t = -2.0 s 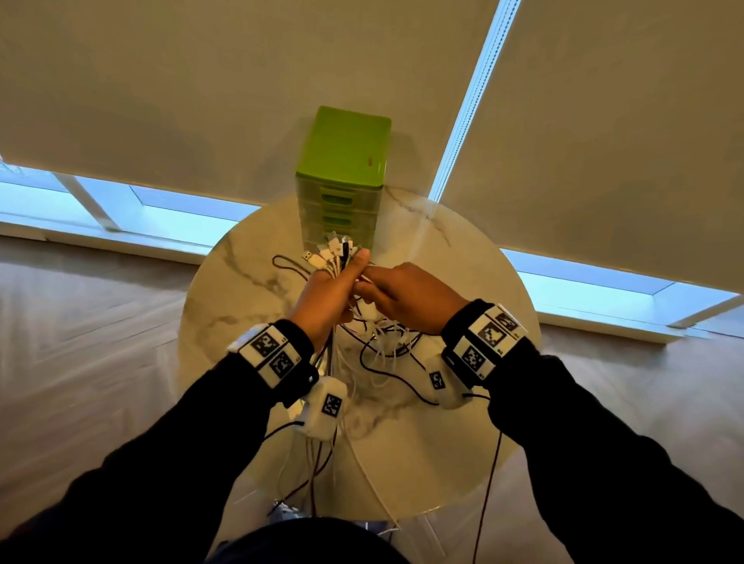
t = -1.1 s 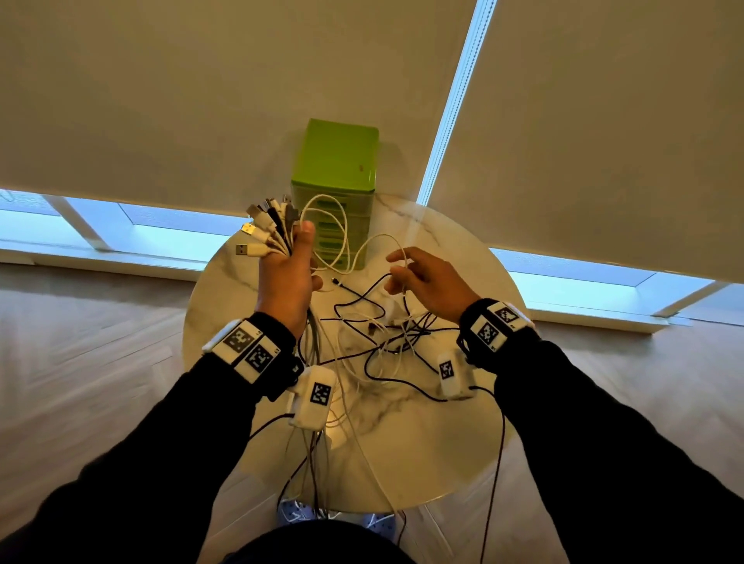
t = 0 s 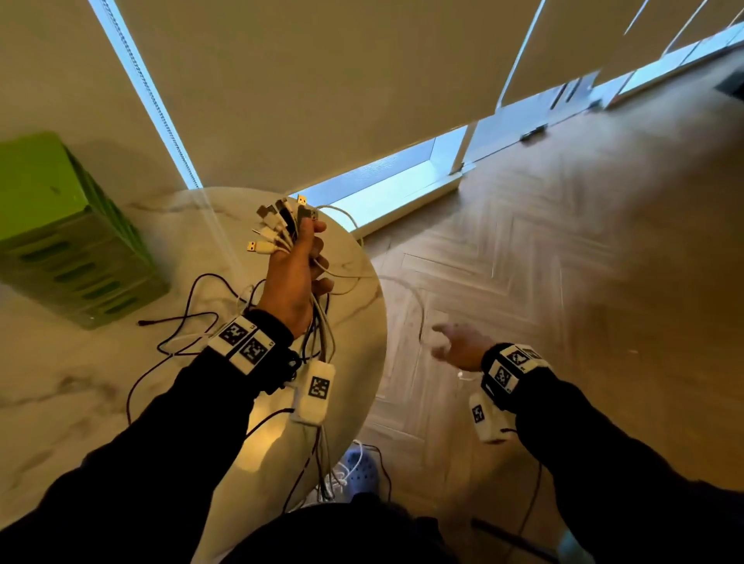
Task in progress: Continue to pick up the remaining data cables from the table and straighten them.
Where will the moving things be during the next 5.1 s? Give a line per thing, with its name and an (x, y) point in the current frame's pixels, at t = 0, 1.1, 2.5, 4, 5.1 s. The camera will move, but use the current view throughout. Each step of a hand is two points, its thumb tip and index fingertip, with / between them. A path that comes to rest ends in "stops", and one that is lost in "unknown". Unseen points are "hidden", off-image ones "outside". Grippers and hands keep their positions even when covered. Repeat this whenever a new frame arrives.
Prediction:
bundle of data cables: (308, 273) (294, 288) (172, 301) (163, 347) (164, 370)
white data cable: (401, 285) (393, 336) hidden hidden hidden
white data cable: (186, 349) (186, 349) (186, 349) (246, 337) (188, 391)
left hand: (306, 220)/(326, 228) (283, 224)/(301, 251) (87, 227)/(115, 252) (116, 292)/(129, 318) (123, 316)/(167, 312)
right hand: (428, 352)/(434, 326) (415, 319)/(401, 286) (306, 419)/(306, 390) (260, 300)/(265, 299) (147, 335)/(132, 330)

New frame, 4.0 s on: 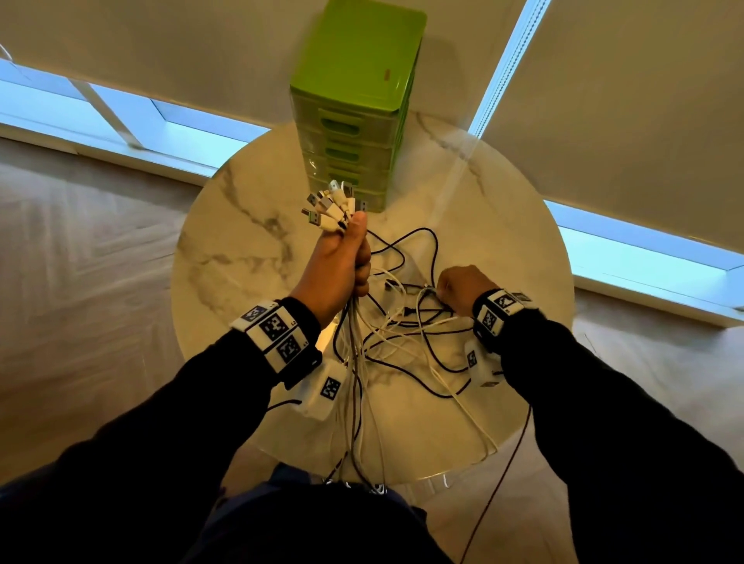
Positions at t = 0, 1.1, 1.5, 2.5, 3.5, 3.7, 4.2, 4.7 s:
bundle of data cables: (350, 291) (335, 313) (305, 299) (296, 278) (242, 257) (279, 270) (211, 241) (218, 264)
white data cable: (405, 320) hidden hidden outside (29, 284) hidden outside outside
left hand: (359, 214)/(350, 247) (349, 251)/(377, 263) (301, 228)/(331, 263) (293, 202)/(326, 234) (256, 189)/(266, 222) (291, 199)/(324, 231) (208, 164)/(226, 195) (242, 194)/(245, 238)
right hand: (440, 291)/(444, 292) (351, 282)/(344, 265) (337, 302)/(346, 335) (311, 239)/(301, 266) (372, 203)/(378, 242) (322, 210)/(325, 252) (337, 293)/(358, 306) (351, 225)/(347, 241)

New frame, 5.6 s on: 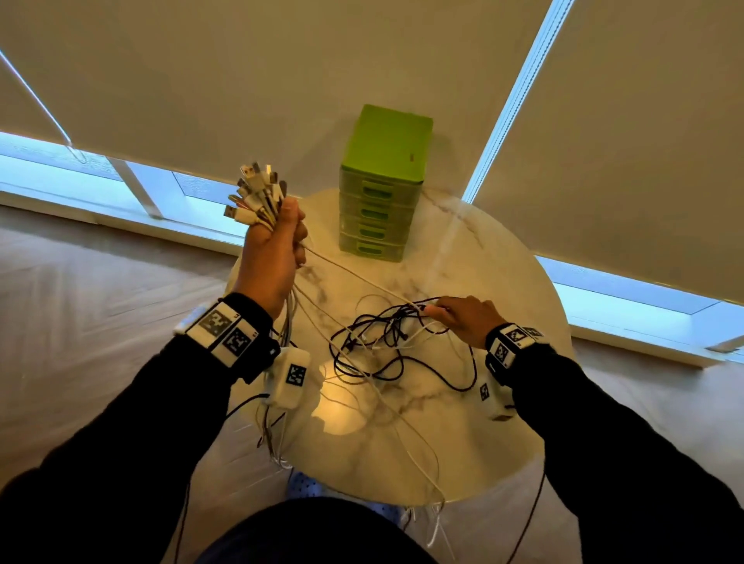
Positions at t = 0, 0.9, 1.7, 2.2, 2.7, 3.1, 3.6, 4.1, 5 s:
bundle of data cables: (281, 256) (285, 249) (510, 330) (576, 394) (585, 391) (558, 369) (600, 398) (588, 341) (652, 411)
white data cable: (378, 287) (402, 266) (539, 362) (697, 405) (622, 396) (669, 430) hidden hidden hidden
left hand: (290, 199)/(302, 219) (294, 186)/(309, 209) (564, 287)/(567, 320) (639, 352)/(634, 388) (641, 340)/(639, 372) (609, 304)/(605, 337) (680, 348)/(647, 389) (649, 279)/(643, 316) (728, 411)/(730, 335)
right hand: (424, 306)/(433, 318) (424, 313)/(423, 318) (505, 381)/(515, 367) (705, 451)/(699, 467) (568, 427)/(582, 398) (651, 437)/(634, 444) (528, 432)/(513, 427) (566, 426)/(584, 455) (623, 419)/(637, 428)

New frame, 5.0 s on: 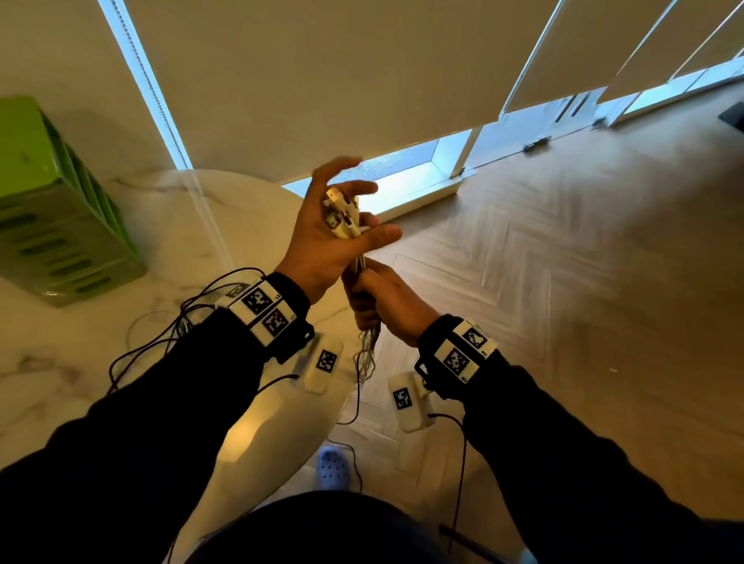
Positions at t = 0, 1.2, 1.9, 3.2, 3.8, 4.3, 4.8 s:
bundle of data cables: (358, 267) (144, 316) (64, 392) (84, 385) outside (31, 391) outside
black data cable: (180, 323) (180, 323) (151, 355) (43, 372) (53, 390) outside (16, 401)
left hand: (390, 233)/(360, 177) (77, 243)/(101, 272) (1, 325)/(16, 356) (55, 327)/(99, 341) outside outside/(33, 328) outside
right hand: (353, 285)/(359, 287) (209, 369)/(241, 367) (155, 338)/(177, 340) (77, 361)/(83, 357) (206, 376)/(217, 391) (34, 342)/(52, 364) (191, 371)/(207, 387)

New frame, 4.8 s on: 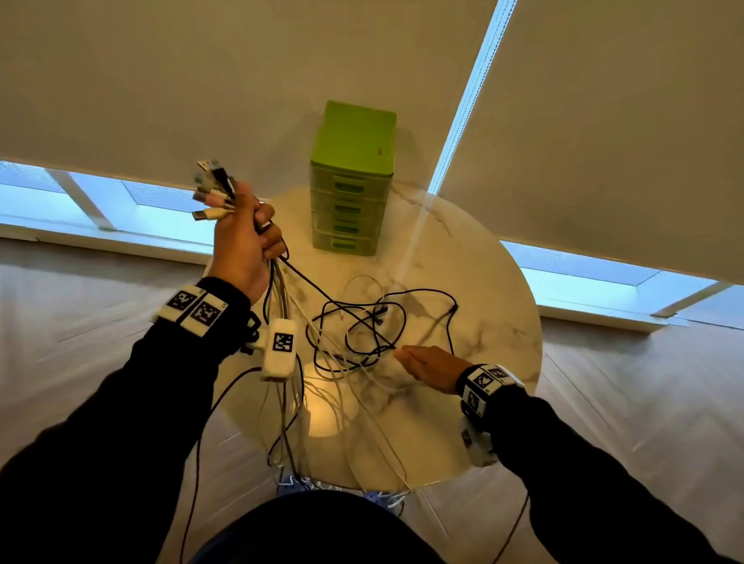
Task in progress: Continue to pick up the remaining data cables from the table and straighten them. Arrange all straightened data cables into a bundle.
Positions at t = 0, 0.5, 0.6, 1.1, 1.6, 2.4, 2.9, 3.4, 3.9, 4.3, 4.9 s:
bundle of data cables: (267, 262) (321, 299) (320, 298) (300, 295) (300, 273) (478, 325) (565, 381) (566, 370) (537, 343) (546, 350) (528, 339)
black data cable: (343, 308) (346, 276) (344, 273) (343, 288) (381, 256) (518, 369) (622, 398) (612, 422) (608, 373) (625, 413) (552, 377)
left hand: (245, 184)/(257, 212) (325, 233)/(340, 263) (329, 233)/(333, 267) (312, 235)/(310, 250) (299, 208)/(304, 228) (507, 271)/(497, 291) (610, 332)/(592, 355) (601, 306)/(594, 336) (572, 288)/(560, 317) (588, 290)/(573, 322) (567, 301)/(557, 310)
right hand: (393, 351)/(397, 371) (350, 266)/(351, 284) (345, 271)/(342, 285) (362, 300)/(369, 317) (395, 290)/(387, 293) (512, 424)/(488, 383) (603, 381)/(587, 378) (588, 443)/(587, 405) (603, 361)/(592, 372) (560, 445)/(579, 394) (533, 402)/(550, 415)

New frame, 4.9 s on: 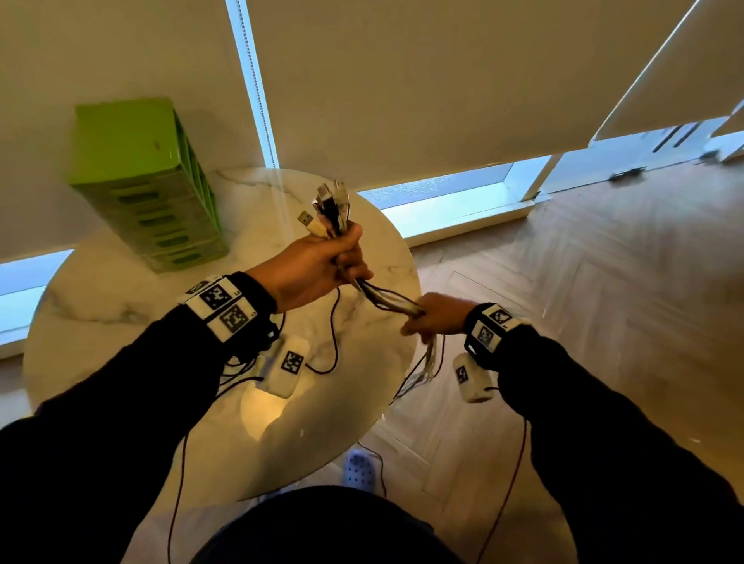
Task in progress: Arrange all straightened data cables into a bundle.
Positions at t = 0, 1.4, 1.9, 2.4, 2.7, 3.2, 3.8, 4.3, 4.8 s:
bundle of data cables: (358, 279) (133, 352) (127, 363) (132, 371) (158, 359) (161, 353) (23, 331) (118, 337) (11, 327)
black data cable: (384, 305) (238, 389) (209, 383) (205, 387) (228, 386) (195, 391) (149, 397) (178, 411) (133, 423)
thin white data cable: (228, 302) (228, 302) (228, 302) (243, 339) (198, 288) (149, 320) (146, 317) (97, 283) (117, 319)
left hand: (360, 231)/(350, 245) (93, 278)/(102, 302) (98, 302)/(96, 324) (108, 311)/(102, 333) (145, 308)/(129, 322) (133, 291)/(151, 319) outside (90, 259)/(132, 288) outside
right hand: (400, 330)/(414, 334) (240, 329)/(242, 327) (207, 306)/(201, 310) (215, 292)/(208, 285) (179, 241)/(171, 240) (159, 322)/(174, 318) (254, 313)/(271, 330) (113, 291)/(119, 299) (224, 327)/(250, 342)

